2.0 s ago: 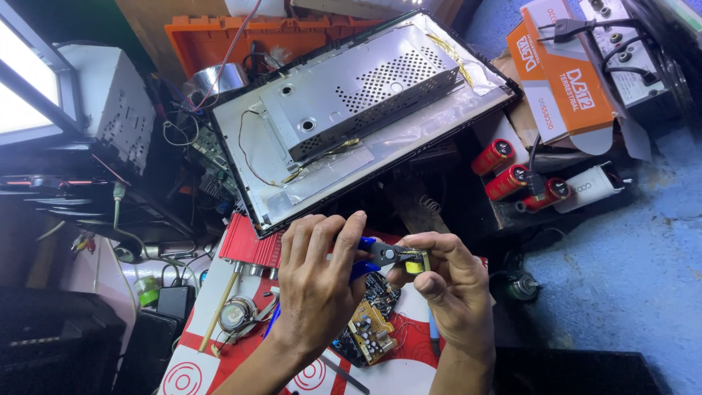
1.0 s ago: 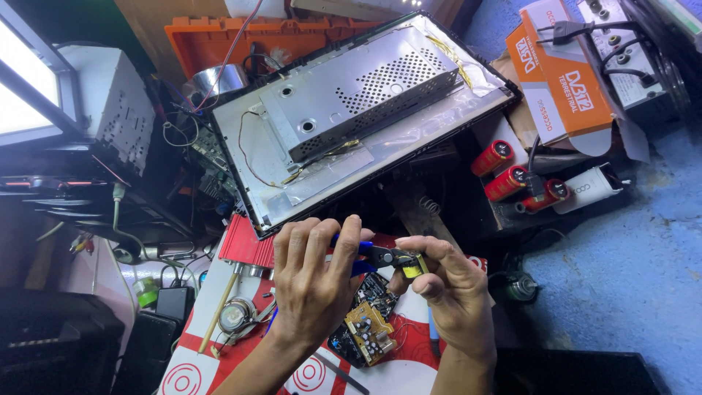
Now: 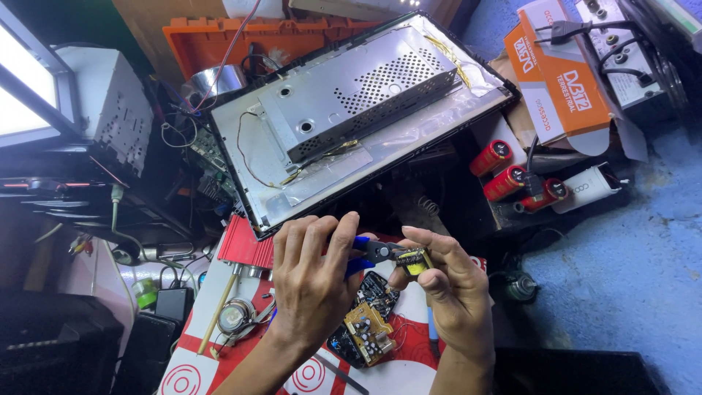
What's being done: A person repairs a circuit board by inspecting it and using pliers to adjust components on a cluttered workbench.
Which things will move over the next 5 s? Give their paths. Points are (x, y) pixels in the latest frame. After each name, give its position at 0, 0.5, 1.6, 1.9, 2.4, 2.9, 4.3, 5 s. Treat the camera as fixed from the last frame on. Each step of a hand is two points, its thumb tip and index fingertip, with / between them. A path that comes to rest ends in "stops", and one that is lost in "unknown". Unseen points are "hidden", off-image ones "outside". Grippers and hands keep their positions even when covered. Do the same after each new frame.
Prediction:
blue-handled cutting pliers: (366, 253) (371, 256) (361, 256) (364, 262) (382, 275) (351, 267) (365, 267) (317, 319)
small yellow transformer: (416, 263) (413, 260) (419, 248) (430, 253) (416, 256) (386, 267) hidden hidden
left hand: (373, 268)/(354, 215) (377, 276)/(353, 214) (354, 258)/(365, 220) (367, 263)/(380, 233) (402, 273)/(396, 229) (336, 275)/(353, 246) (353, 265)/(356, 250) (321, 313)/(316, 291)
right hand: (429, 276)/(409, 231) (418, 280)/(408, 235) (404, 265)/(420, 233) (442, 262)/(421, 239) (424, 266)/(411, 247) (375, 281)/(372, 258) (403, 238)/(393, 224) (397, 250)/(388, 233)

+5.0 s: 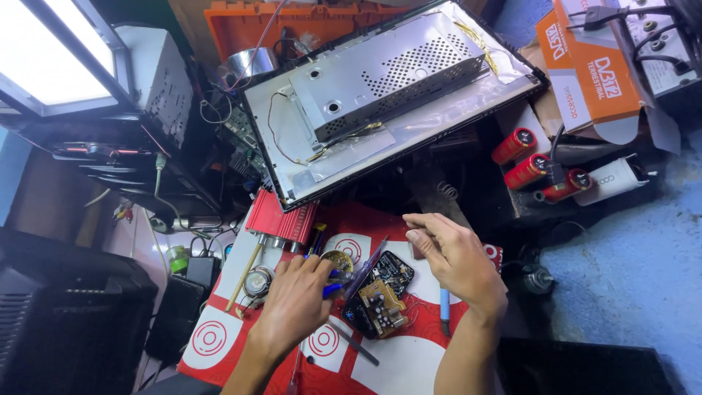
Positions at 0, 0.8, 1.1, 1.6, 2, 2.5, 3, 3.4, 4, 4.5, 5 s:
blue-handled cutting pliers: (332, 285) (351, 286) (356, 298) (340, 290) stops
tan and green circuit board: (383, 307) (383, 307) (383, 307) (383, 307) (387, 303) (384, 233) (423, 191) (412, 184) (447, 191) (450, 190) (448, 184)
left hand: (335, 291)/(331, 270) (362, 299)/(329, 288) (366, 309)/(335, 289) (397, 349)/(382, 294) (386, 331)/(389, 298) (349, 221)/(387, 210) (395, 178)/(425, 187) (393, 182)/(416, 161) (423, 254)/(428, 238) (426, 256)/(421, 240) (426, 252)/(420, 236)
right hand: (411, 234)/(404, 218) (413, 231)/(410, 216) (413, 230)/(408, 217) (411, 231)/(408, 213) (409, 232)/(408, 211) (417, 241)/(407, 213) (446, 222)/(449, 198) (443, 237)/(467, 196) (470, 222)/(489, 186) (475, 228)/(471, 190) (472, 232)/(476, 186)

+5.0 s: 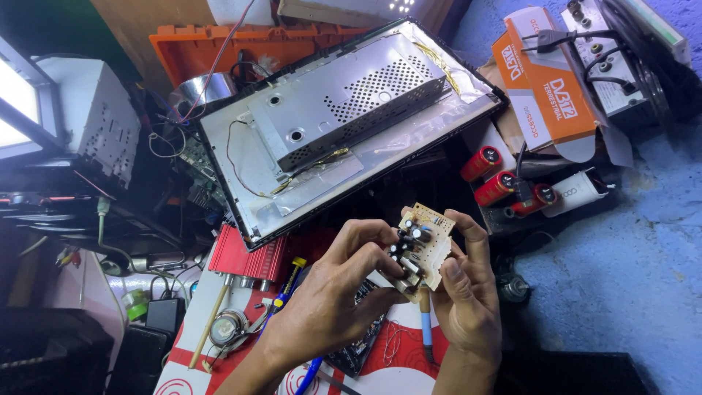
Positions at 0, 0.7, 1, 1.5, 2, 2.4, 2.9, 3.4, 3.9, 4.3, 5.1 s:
blue-handled cutting pliers: (314, 370) (314, 370) (314, 370) (314, 370) (314, 370) (314, 370) (314, 370) (325, 376) (358, 387) (401, 353) (390, 266)
tan and green circuit board: (420, 246) (431, 250) (435, 245) (434, 249) (428, 249) (434, 251) (432, 254) (426, 254) (434, 252) (450, 245) (448, 235)
left hand: (404, 291)/(396, 275) (385, 275)/(405, 272) (388, 271)/(407, 258) (410, 270)/(402, 255) (401, 272)/(399, 255) (385, 264)/(383, 246) (322, 375)/(306, 343) (321, 360)/(303, 343) (322, 285)/(339, 269) (358, 308)/(370, 291) (405, 273)/(385, 213)
right hand: (449, 264)/(449, 212) (471, 247)/(434, 208) (462, 255)/(451, 208) (455, 266)/(450, 215) (483, 241)/(429, 208) (476, 251)/(439, 213) (479, 253)/(440, 218) (468, 252)/(434, 221) (477, 248)/(444, 221) (493, 243)/(461, 214) (491, 253)/(449, 199)

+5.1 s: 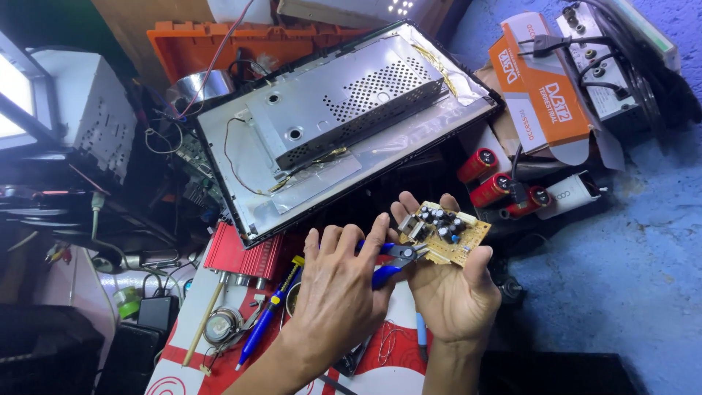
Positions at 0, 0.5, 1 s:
blue-handled cutting pliers: (388, 261) (373, 267) (367, 271)
tan and green circuit board: (444, 234) (429, 239) (423, 240)
left hand: (400, 272)/(382, 212) (391, 277)/(371, 211) (381, 279)/(371, 223)
right hand: (486, 251)/(446, 198) (460, 271)/(432, 202) (444, 280)/(425, 197)

